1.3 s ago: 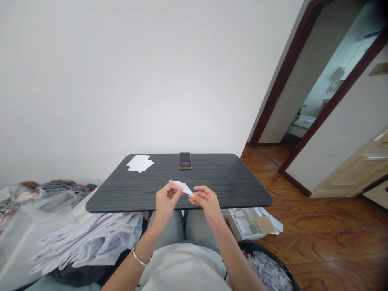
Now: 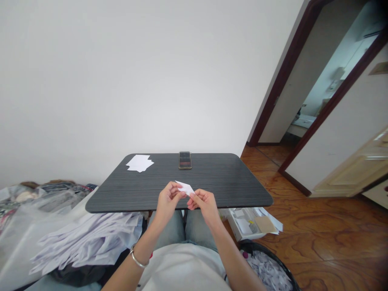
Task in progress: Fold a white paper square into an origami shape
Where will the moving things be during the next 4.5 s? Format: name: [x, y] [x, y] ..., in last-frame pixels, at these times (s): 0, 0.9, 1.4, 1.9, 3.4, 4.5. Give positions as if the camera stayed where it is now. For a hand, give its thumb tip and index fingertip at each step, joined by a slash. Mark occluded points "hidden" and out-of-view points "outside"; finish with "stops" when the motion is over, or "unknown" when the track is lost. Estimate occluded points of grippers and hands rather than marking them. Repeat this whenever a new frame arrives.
folded white origami paper: [186, 188] [186, 188] [187, 190] [188, 190] [186, 191] [183, 198]
right hand: [190, 193]/[190, 200] [190, 192]/[192, 200] [189, 193]/[191, 198] [188, 194]/[191, 199] [190, 198]/[188, 200] [193, 206]/[183, 199]

